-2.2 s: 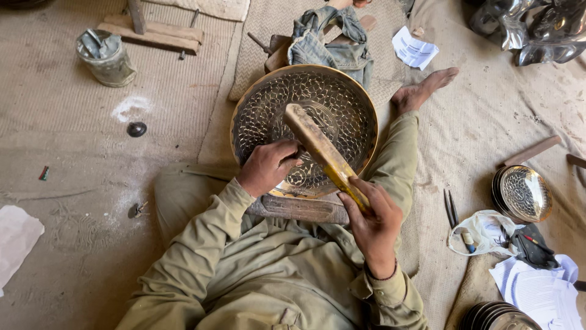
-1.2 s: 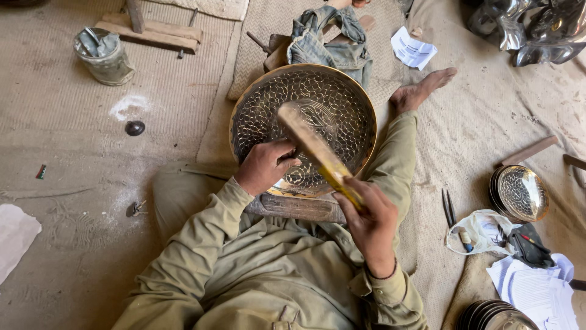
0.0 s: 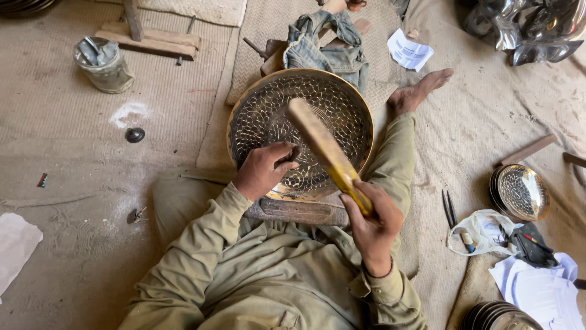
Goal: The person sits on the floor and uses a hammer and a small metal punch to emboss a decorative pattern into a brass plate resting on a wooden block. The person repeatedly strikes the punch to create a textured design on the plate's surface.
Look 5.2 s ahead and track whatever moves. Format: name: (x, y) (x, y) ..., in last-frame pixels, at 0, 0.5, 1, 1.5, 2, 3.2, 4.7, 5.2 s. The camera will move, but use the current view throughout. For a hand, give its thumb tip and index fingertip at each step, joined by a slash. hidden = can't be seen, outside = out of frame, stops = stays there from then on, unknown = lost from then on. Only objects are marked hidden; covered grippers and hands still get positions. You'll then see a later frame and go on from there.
wooden mallet stick with yellow handle: (330, 153) (331, 150) (319, 156) (322, 158) (318, 164) (317, 160) (322, 156) (315, 158)
left hand: (299, 164)/(296, 148) (297, 164)/(296, 150) (297, 164)/(294, 153) (296, 166)/(295, 152) (295, 168)/(289, 158) (296, 168)/(290, 155) stops
right hand: (344, 194)/(359, 181) (345, 194)/(361, 179) (337, 200)/(347, 187) (337, 197)/(351, 186) (335, 204)/(348, 192) (335, 201)/(344, 187) (338, 195)/(350, 183) (333, 199)/(343, 186)

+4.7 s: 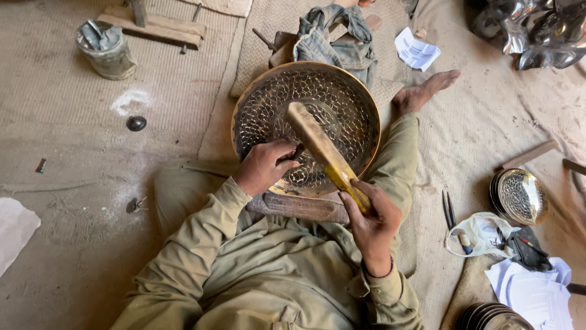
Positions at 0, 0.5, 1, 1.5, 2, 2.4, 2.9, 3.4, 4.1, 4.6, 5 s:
wooden mallet stick with yellow handle: (328, 155) (321, 157) (327, 155) (328, 156) (329, 156) (325, 157) (327, 155) (341, 150) (321, 155) stops
right hand: (343, 195)/(355, 183) (337, 198)/(348, 185) (342, 195)/(354, 183) (344, 197)/(355, 184) (346, 198)/(356, 186) (340, 199)/(353, 188) (344, 195)/(357, 185) (352, 193)/(369, 183) (338, 199)/(350, 188) (342, 196)/(355, 185) (339, 198)/(350, 187)

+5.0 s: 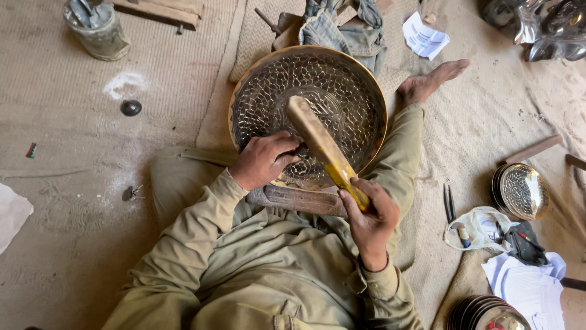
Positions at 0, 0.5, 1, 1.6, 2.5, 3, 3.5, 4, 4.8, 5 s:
wooden mallet stick with yellow handle: (327, 149) (394, 136) (426, 137) (335, 148) (333, 146) (333, 149) (342, 148) (331, 148) (333, 148) (341, 147)
small metal punch: (299, 149) (274, 138) (300, 148) (304, 149) (304, 148) (302, 150) (306, 145) (300, 150) (303, 147) (305, 146)
left hand: (300, 160)/(299, 146) (284, 146)/(285, 134) (306, 159)/(304, 144) stops
right hand: (342, 193)/(354, 182) (350, 169)/(372, 166) (373, 167)/(391, 158) (369, 184)/(369, 165) (367, 184)/(367, 166) (369, 181)/(367, 164) (361, 180)/(367, 162) (361, 182)/(363, 163) (363, 182)/(365, 170) (363, 181)/(367, 161)

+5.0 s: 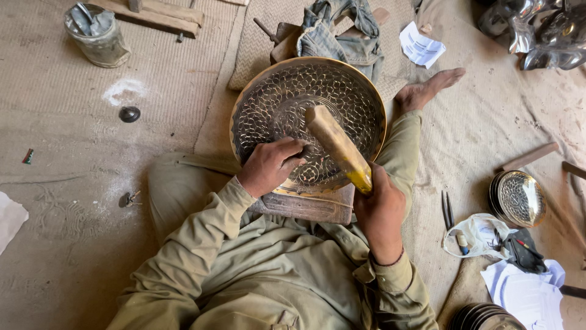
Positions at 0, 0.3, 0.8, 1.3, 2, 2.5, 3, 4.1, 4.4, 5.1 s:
wooden mallet stick with yellow handle: (341, 150) (332, 151) (334, 151) (339, 150) (328, 152) (332, 155) (370, 156) (342, 150) (334, 149) (332, 151)
small metal punch: (305, 149) (301, 151) (301, 151) (304, 150) (300, 153) (302, 154) (281, 144) (306, 147) (305, 149) (303, 153)
left hand: (304, 163)/(305, 148) (304, 161)/(301, 147) (304, 161)/(304, 145) (304, 163)/(305, 146) (303, 163)/(301, 150) (304, 162)/(303, 148) (290, 152)/(287, 144) (308, 162)/(305, 146) stops
right hand: (362, 183)/(367, 163) (363, 186)/(363, 169) (364, 185)/(365, 165) (362, 183)/(365, 169) (366, 186)/(362, 173) (366, 191)/(363, 173) (351, 178)/(361, 181) (355, 180)/(367, 172) (362, 184)/(365, 177) (361, 182)/(363, 173)

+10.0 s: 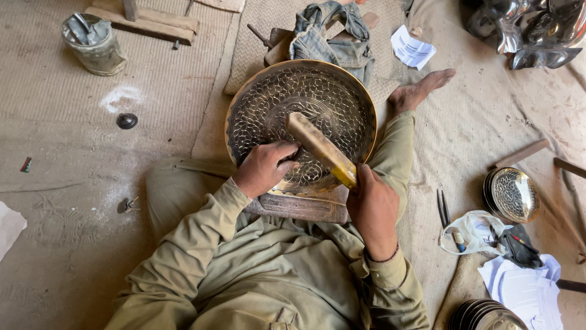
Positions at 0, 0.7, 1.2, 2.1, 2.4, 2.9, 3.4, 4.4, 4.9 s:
wooden mallet stick with yellow handle: (324, 150) (334, 149) (335, 149) (337, 157) (329, 159) (324, 156) stops
right hand: (358, 183)/(354, 172) (356, 183)/(359, 175) (354, 183)/(359, 175) (347, 199)/(358, 176) (343, 199)/(361, 179) (339, 199)/(352, 178) (339, 195)/(354, 177) (339, 193)/(355, 174) (334, 195)/(349, 176)

